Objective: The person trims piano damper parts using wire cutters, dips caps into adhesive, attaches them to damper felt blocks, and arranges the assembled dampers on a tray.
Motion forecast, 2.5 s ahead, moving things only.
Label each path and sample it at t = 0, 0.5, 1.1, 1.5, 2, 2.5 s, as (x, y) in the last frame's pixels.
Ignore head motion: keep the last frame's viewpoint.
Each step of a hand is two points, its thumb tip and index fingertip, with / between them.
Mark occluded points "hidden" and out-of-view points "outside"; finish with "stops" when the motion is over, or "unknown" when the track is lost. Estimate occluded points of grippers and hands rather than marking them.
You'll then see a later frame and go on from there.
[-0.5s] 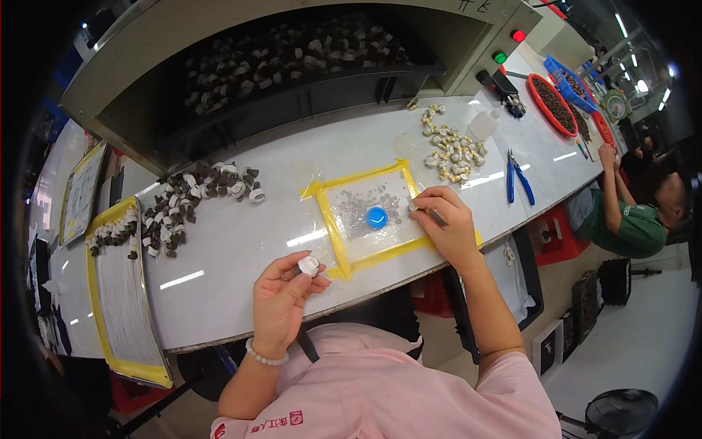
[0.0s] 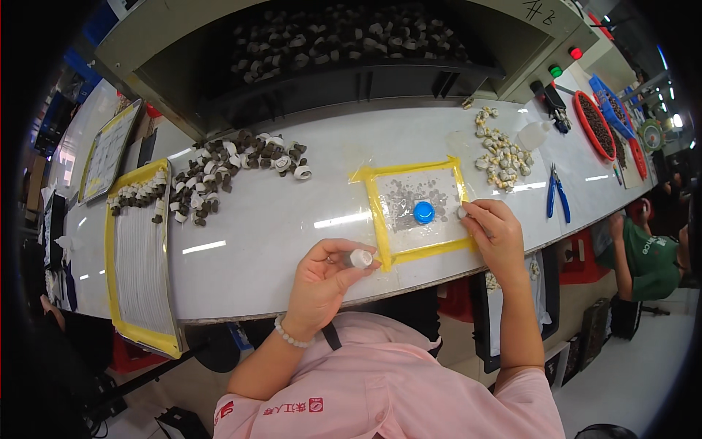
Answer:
small white cap: (462, 212) (423, 212) (426, 211) (399, 249) (377, 261) (378, 262)
right hand: (467, 222)/(469, 206) (433, 220)/(428, 209) (435, 221)/(430, 206) (406, 260)/(398, 237) (385, 271)/(375, 250) (386, 272)/(378, 252)

